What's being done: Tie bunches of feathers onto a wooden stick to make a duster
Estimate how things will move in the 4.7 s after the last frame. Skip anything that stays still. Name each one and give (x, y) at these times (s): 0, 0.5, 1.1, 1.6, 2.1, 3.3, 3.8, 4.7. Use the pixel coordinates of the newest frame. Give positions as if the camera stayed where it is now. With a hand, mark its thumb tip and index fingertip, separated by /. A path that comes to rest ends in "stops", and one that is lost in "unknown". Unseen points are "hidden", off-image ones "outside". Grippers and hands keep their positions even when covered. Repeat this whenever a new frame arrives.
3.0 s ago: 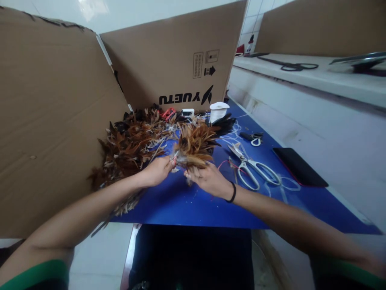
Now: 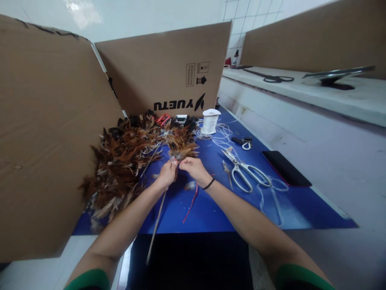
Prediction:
red string: (194, 196) (194, 198) (194, 199) (196, 200) (200, 196) (203, 194) stops
left hand: (177, 160)/(178, 167) (177, 162)/(178, 168) (178, 164)/(179, 169) (180, 164)/(179, 170) (179, 165)/(180, 172) (178, 169)/(181, 169) (178, 168)/(179, 169) (180, 172)/(180, 170)

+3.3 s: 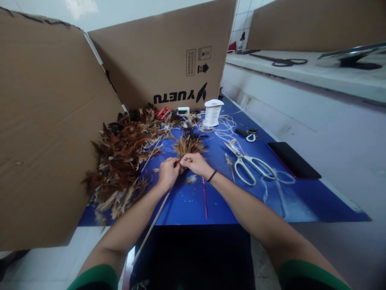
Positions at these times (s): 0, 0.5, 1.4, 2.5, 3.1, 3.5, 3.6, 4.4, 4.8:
red string: (204, 188) (204, 189) (205, 190) (208, 188) (212, 193) (209, 190) (208, 189) (202, 183) (201, 185)

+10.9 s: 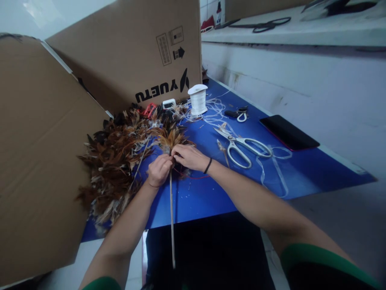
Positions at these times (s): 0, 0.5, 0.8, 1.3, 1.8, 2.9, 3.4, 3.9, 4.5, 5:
left hand: (171, 164)/(174, 164) (171, 161)/(173, 160) (170, 160)/(170, 158) (171, 162)/(172, 160) (172, 162)/(173, 161) (172, 162)/(174, 161) (172, 161)/(174, 159) (173, 159)/(172, 157) (175, 158)/(167, 154) (175, 159)/(168, 154)

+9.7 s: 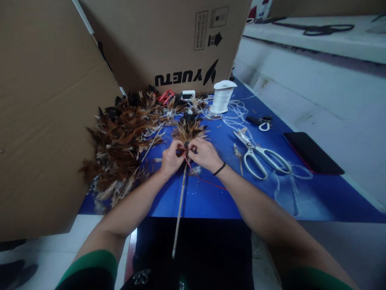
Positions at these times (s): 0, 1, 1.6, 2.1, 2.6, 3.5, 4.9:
red string: (201, 180) (201, 182) (201, 180) (202, 176) (202, 179) (198, 176) (179, 178)
left hand: (186, 153)/(183, 147) (186, 152)/(188, 150) (186, 152)/(187, 152) (185, 152)/(186, 152) (185, 152)/(187, 152) (184, 152)/(187, 152) (182, 145)/(179, 150)
right hand: (191, 152)/(189, 151) (190, 152)/(189, 151) (190, 152)/(189, 152) (191, 151)/(191, 153) (190, 151)/(189, 152) (194, 149)/(192, 150) (195, 156)/(192, 159)

